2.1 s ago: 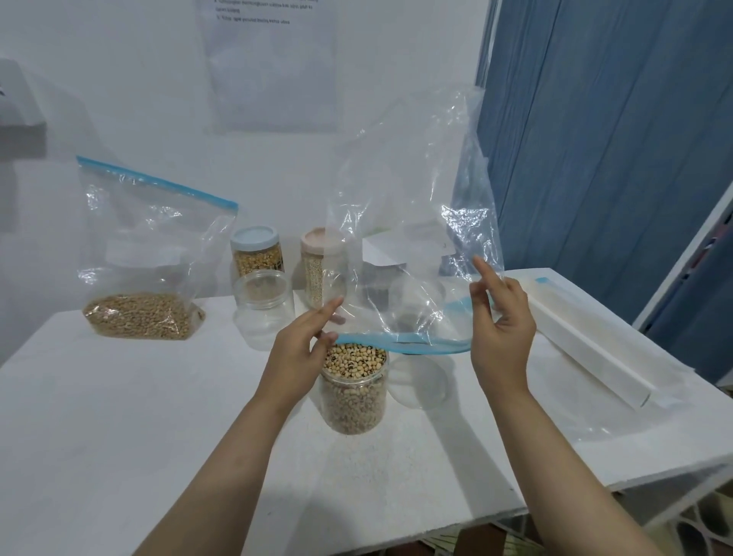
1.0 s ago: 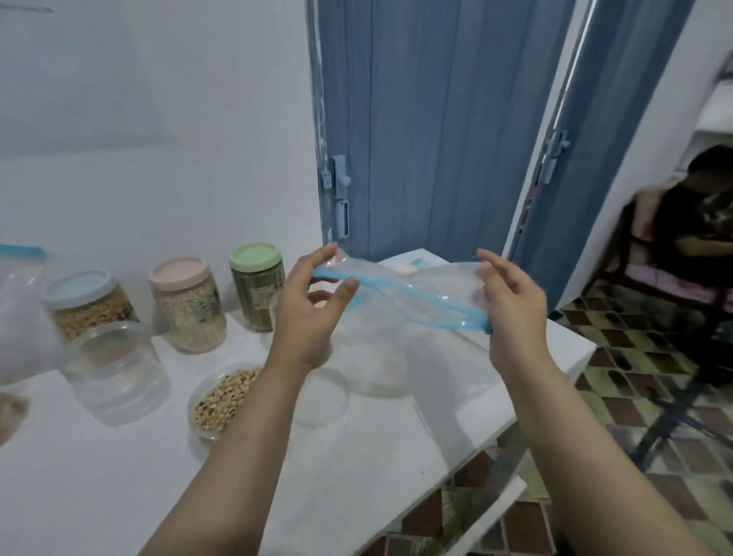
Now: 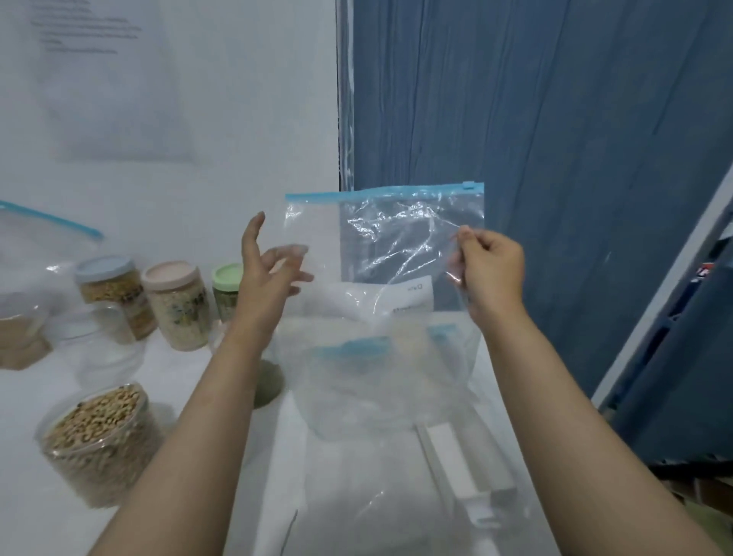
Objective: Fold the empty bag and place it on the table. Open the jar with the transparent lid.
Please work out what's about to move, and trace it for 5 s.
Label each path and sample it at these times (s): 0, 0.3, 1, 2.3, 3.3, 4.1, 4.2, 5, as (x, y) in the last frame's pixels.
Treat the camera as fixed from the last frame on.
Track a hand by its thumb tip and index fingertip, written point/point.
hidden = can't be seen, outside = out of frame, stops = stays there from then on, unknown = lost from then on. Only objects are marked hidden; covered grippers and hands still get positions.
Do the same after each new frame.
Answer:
empty clear zip bag with blue seal: (384, 298) (376, 342) (403, 431) (412, 439) (371, 438) stops
long white box: (458, 441) (458, 441) (458, 441) (481, 339) (421, 426) (428, 412) stops
clear jar of chickpeas: (103, 445) (103, 445) (103, 445) (103, 445) (103, 445) (103, 445) (103, 445) (118, 443)
transparent round lid: (211, 446) (211, 446) (211, 446) (211, 446) (211, 446) (211, 446) (211, 446) (196, 454)
left hand: (296, 251)/(268, 217) (306, 313)/(300, 291) (356, 388)/(335, 369) (379, 427)/(359, 397) (366, 424)/(345, 399) (318, 385)/(314, 347) (281, 376)/(281, 336) (82, 398)/(101, 373)
right hand: (465, 232)/(453, 256) (428, 276)/(451, 243) (463, 416)/(448, 367) (509, 357)/(497, 315) (462, 448)/(440, 396) (381, 377)/(393, 335) (343, 368)/(353, 328) (157, 483)/(201, 406)

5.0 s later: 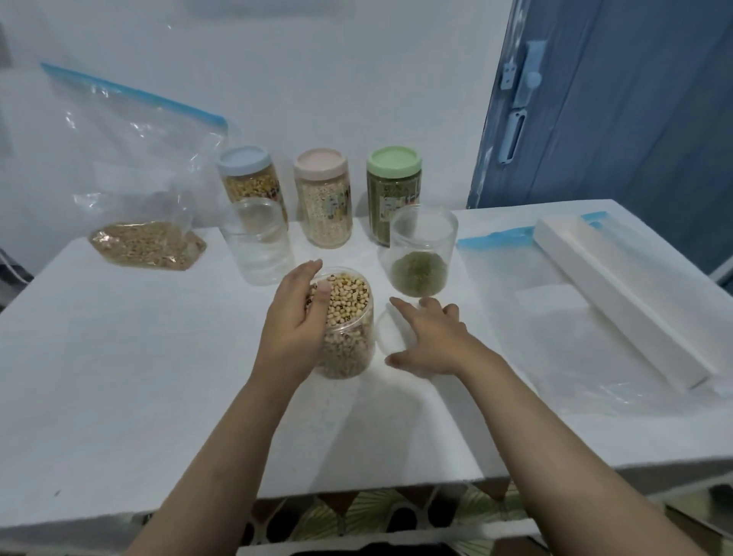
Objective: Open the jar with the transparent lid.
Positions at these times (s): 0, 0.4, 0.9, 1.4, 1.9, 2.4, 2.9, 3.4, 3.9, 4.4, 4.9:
clear jar of chickpeas: (342, 324) (334, 325) (333, 326) (329, 326) (330, 327) (331, 328) (330, 329) (336, 313) (331, 264) (329, 246) (307, 245)
transparent round lid: (403, 335) (388, 284) (334, 290) (334, 294) (336, 296) (336, 298) (334, 297) (338, 284) (334, 237) (329, 221) (325, 221)
left hand: (324, 281)/(321, 259) (298, 269)/(305, 251) (292, 284)/(302, 267) (294, 293)/(297, 271) (291, 295)/(289, 264) (297, 299)/(289, 266) (317, 322)/(299, 272) (321, 299)/(304, 264) (319, 246)/(303, 220) (318, 224)/(298, 211) (233, 223)/(221, 198)
right hand: (383, 358)/(392, 294) (356, 322)/(393, 225) (303, 325)/(336, 231) (319, 299)/(359, 243) (363, 275)/(355, 270) (363, 275)/(351, 272) (345, 328)/(354, 279) (358, 284)/(360, 260) (352, 237)/(353, 222) (346, 215)/(361, 205) (294, 213)/(300, 186)

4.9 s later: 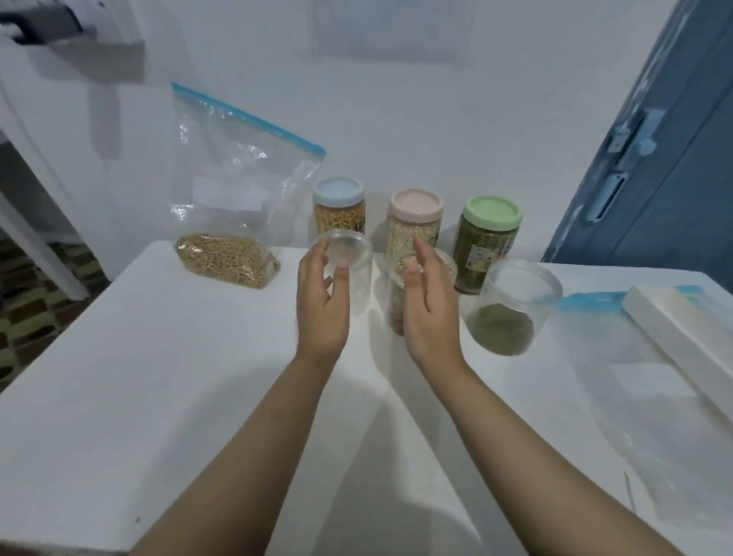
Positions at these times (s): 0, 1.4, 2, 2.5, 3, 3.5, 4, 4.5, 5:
empty clear plastic jar: (346, 275) (381, 361) (408, 369) stops
transparent round lid: (341, 250) (387, 325) (412, 334) (411, 336) (410, 334) (413, 341) stops
left hand: (340, 261)/(330, 234) (356, 340)/(348, 308) (406, 378)/(377, 313) (408, 382)/(379, 315) (407, 385)/(377, 313) (406, 388)/(379, 317) stops
right hand: (411, 263)/(415, 234) (413, 335)/(409, 317) (425, 370)/(443, 324) (422, 372)/(440, 321) (452, 354)/(463, 313) (432, 367)/(443, 321) (438, 366)/(455, 312) (460, 355)/(464, 315) (446, 365)/(452, 316)

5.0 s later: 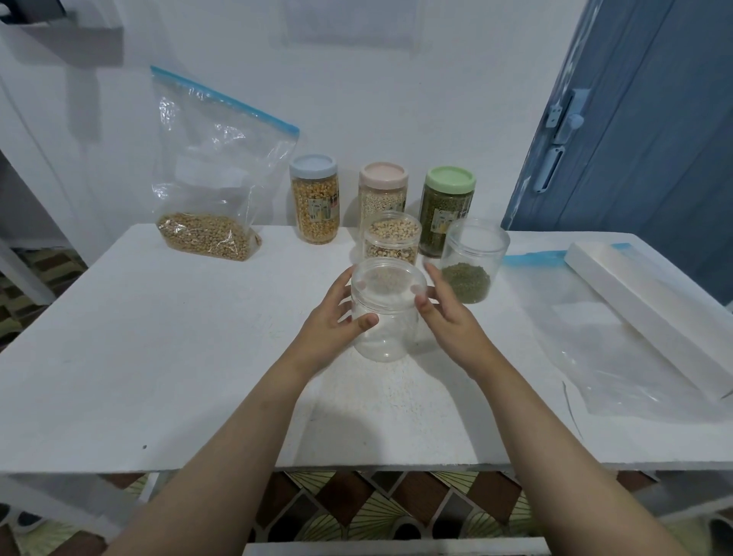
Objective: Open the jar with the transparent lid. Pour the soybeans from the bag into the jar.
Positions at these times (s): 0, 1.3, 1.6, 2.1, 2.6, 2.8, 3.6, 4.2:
empty clear plastic jar: (386, 313) (403, 316) (394, 312) stops
transparent round lid: (388, 283) (457, 326) stops
zip bag of soybeans: (215, 172) (215, 172) (215, 172) (215, 172) (213, 172) (215, 174) (184, 210) (217, 260)
left hand: (385, 314)/(360, 265) (411, 309)/(381, 262) (390, 276)/(369, 239) (209, 173)/(192, 146) (176, 167)/(147, 147) (175, 172)/(155, 146) (125, 194)/(94, 150) (173, 228)/(125, 179)
right hand: (414, 293)/(418, 257) (475, 323)/(475, 306) (460, 275)/(457, 254) (283, 156)/(277, 144) (233, 171)/(265, 162) (235, 167)/(272, 156) (223, 195)/(249, 120) (275, 183)/(318, 116)

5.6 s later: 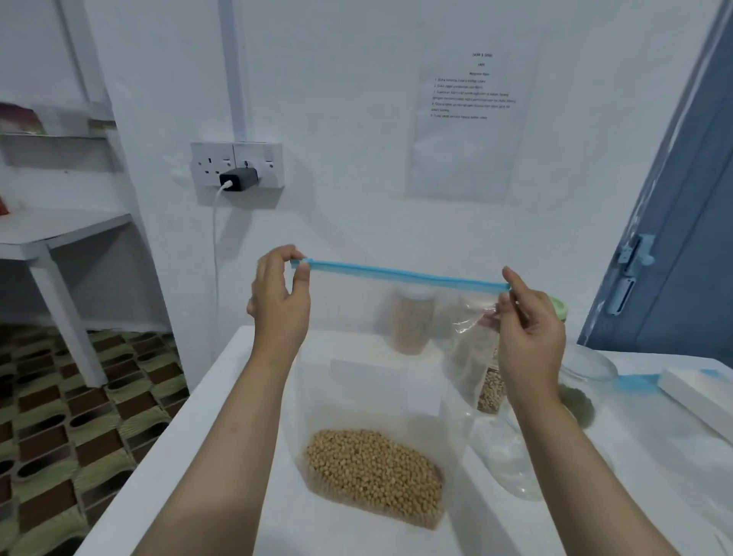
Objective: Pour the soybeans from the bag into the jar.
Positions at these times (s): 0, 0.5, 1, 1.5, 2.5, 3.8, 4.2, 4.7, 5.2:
zip bag of soybeans: (387, 390) (389, 396) (397, 402) (401, 379) (392, 367) (401, 383) stops
left hand: (304, 261)/(310, 259) (358, 285)/(362, 262) (368, 342)/(359, 304) (326, 345)/(322, 313) (305, 333)/(296, 318) (297, 327)/(288, 314) (304, 332)/(304, 311) (305, 328)/(297, 312) (295, 334)/(290, 333)
right hand: (508, 296)/(512, 267) (450, 312)/(451, 277) (423, 294)/(410, 263) (437, 262)/(429, 227) (446, 283)/(447, 247) (492, 305)/(500, 272) (493, 310)/(505, 277) (490, 308)/(498, 275) (491, 307)/(499, 275)

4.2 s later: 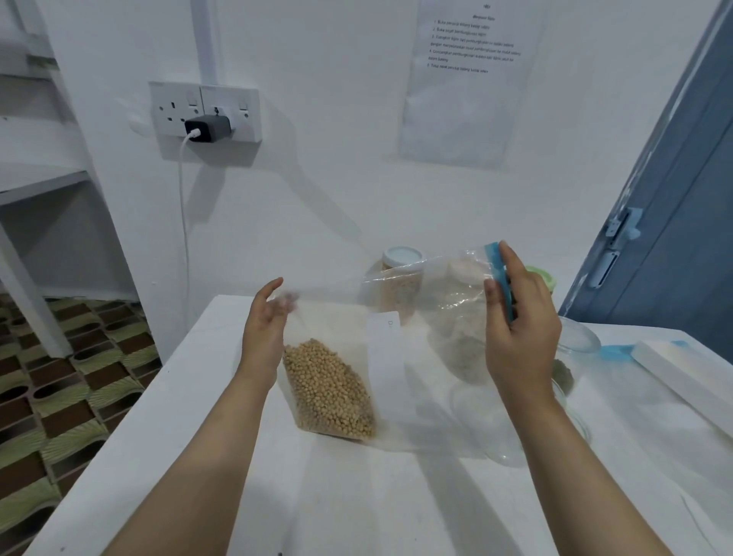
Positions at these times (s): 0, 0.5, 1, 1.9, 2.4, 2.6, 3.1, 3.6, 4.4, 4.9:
zip bag of soybeans: (392, 358) (389, 357) (389, 356) (400, 354) (417, 286) (434, 271) (458, 269) (469, 282) (475, 282) (481, 281)
left hand: (286, 303)/(286, 280) (287, 299)/(278, 280) (276, 304)/(270, 304) (309, 302)/(303, 292) (315, 231)/(310, 217) (329, 203)/(324, 189) (351, 179)/(345, 165) (374, 167)/(371, 151) (402, 150)/(396, 128) (415, 139)/(414, 115)
right hand: (493, 281)/(508, 246) (490, 279)/(500, 244) (491, 278)/(501, 244) (500, 278)/(514, 239) (544, 193)/(567, 148) (577, 180)/(601, 137) (609, 202)/(632, 168) (621, 243)/(643, 214) (609, 248)/(634, 218) (617, 261)/(647, 226)

